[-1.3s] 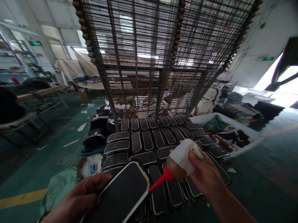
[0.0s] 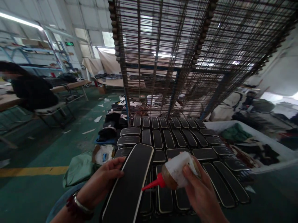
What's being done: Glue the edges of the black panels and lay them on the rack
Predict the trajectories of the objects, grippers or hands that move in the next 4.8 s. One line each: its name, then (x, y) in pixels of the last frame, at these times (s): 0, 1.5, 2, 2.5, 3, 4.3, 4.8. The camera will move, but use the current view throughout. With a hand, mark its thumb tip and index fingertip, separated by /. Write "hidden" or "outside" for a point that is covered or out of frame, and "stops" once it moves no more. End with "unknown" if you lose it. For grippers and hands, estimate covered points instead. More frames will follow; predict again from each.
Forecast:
glue bottle with red nozzle: (177, 172) (180, 174) (186, 169) (165, 182) (155, 190) (196, 157) (193, 155)
black panel with pale edging: (129, 185) (132, 163) (131, 166) (120, 154) (141, 160) (134, 193) (135, 187)
left hand: (127, 174)/(128, 161) (123, 165)/(118, 163) (120, 168)/(116, 167) (120, 164)/(118, 162) (146, 169)/(147, 172) (126, 202)/(138, 185) (127, 195)/(137, 175)
right hand: (186, 165)/(184, 155) (191, 172)/(192, 159) (195, 168)/(197, 155) (171, 173)/(163, 168) (165, 178)/(158, 171) (204, 152)/(199, 138) (202, 150)/(200, 144)

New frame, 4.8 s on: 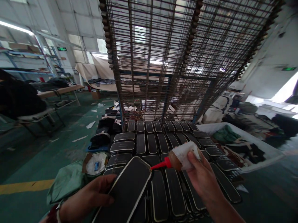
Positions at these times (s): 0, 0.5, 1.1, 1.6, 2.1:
glue bottle with red nozzle: (183, 157) (179, 161) (171, 170) (168, 182) (168, 188)
black panel with pale edging: (126, 194) (126, 189) (123, 188) (120, 194) (118, 185)
left hand: (117, 203)/(128, 181) (121, 195)/(129, 179) (123, 183)/(130, 170) (122, 177)/(128, 167) (119, 170)/(118, 165)
right hand: (190, 151)/(189, 146) (185, 156)/(185, 151) (178, 164)/(177, 156) (176, 177)/(173, 161) (177, 188)/(175, 166)

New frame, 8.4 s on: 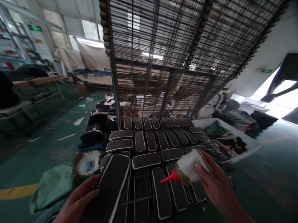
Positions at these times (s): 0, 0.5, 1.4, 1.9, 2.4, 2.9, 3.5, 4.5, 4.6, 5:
glue bottle with red nozzle: (190, 167) (228, 167) (228, 176) (235, 185) (227, 179) (226, 182) (220, 168) (199, 191) (198, 193) (198, 205)
black panel with pale edging: (109, 189) outside outside outside outside outside (157, 210) (148, 208) (148, 207) (143, 208)
left hand: (108, 190)/(109, 177) outside/(162, 206) outside/(161, 222) outside/(158, 212) outside/(160, 217) outside/(153, 209) (148, 213)/(148, 194) (146, 192)/(144, 179) (145, 190)/(144, 179) (140, 186)/(138, 176)
right hand: (196, 162)/(194, 151) (240, 158)/(229, 149) (238, 168)/(224, 156) (246, 175)/(229, 161) (238, 170)/(222, 158) (237, 173)/(222, 161) (229, 162)/(223, 156) (209, 183)/(201, 171) (208, 186)/(200, 172) (208, 198)/(198, 178)

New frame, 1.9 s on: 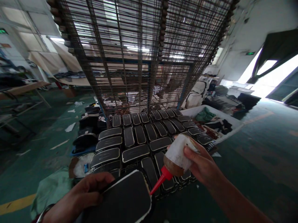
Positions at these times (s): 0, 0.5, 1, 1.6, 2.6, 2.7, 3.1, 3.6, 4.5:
glue bottle with red nozzle: (179, 156) (175, 153) (175, 156) (175, 146) (161, 167) (159, 169) (156, 178) (162, 170) (159, 178)
black panel with pale edging: (120, 202) (120, 205) (116, 201) (118, 188) (114, 188) (114, 188) (111, 189) (110, 181) (114, 176)
left hand: (105, 200)/(119, 189) (105, 205)/(119, 192) (102, 201)/(113, 187) (109, 191)/(112, 177) (112, 176)/(113, 166) (113, 175)/(113, 166) (109, 173)/(109, 165) (99, 175)/(96, 171) (103, 181)/(101, 175)
right hand: (184, 147)/(179, 139) (180, 144)/(176, 137) (181, 146)/(176, 139) (180, 140)/(180, 136) (166, 160)/(166, 152) (165, 162)/(165, 153) (162, 171)/(161, 157) (168, 165)/(168, 151) (166, 172)/(167, 159)

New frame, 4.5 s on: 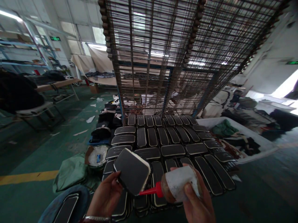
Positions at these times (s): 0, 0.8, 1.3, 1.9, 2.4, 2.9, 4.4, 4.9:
glue bottle with red nozzle: (180, 184) (180, 175) (155, 189) (166, 188) (181, 175) (202, 155) (187, 163) (180, 175)
black panel with pale edging: (132, 171) (122, 159) (144, 159) (139, 174) (137, 178) (138, 191) (134, 182) (131, 186)
left hand: (122, 173)/(122, 167) (120, 168)/(116, 166) (148, 169)/(149, 167) (114, 173)/(119, 168) (133, 184)/(142, 169) (129, 199)/(145, 179) (133, 180)/(141, 165) (132, 174)/(140, 162)
right hand: (189, 180)/(188, 166) (186, 169)/(181, 167) (165, 180)/(158, 172) (171, 177)/(162, 167) (187, 162)/(176, 156) (210, 147)/(203, 132) (194, 156)/(193, 148) (187, 168)/(185, 155)

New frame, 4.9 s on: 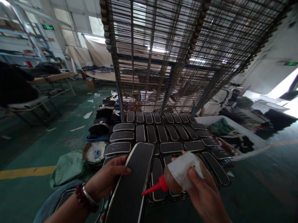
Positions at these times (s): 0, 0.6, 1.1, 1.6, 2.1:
glue bottle with red nozzle: (182, 173) (180, 193) (170, 181) (172, 160) (176, 172)
black panel with pale edging: (131, 184) (125, 185) (129, 180) (141, 190) (136, 189)
left hand: (133, 172)/(141, 160) (127, 167)/(130, 160) (126, 169)/(126, 162) (136, 187)/(143, 166) (131, 187)/(138, 171)
right hand: (190, 167)/(187, 154) (193, 191)/(186, 165) (179, 169)/(174, 166) (176, 161)/(180, 147) (179, 180)/(184, 156)

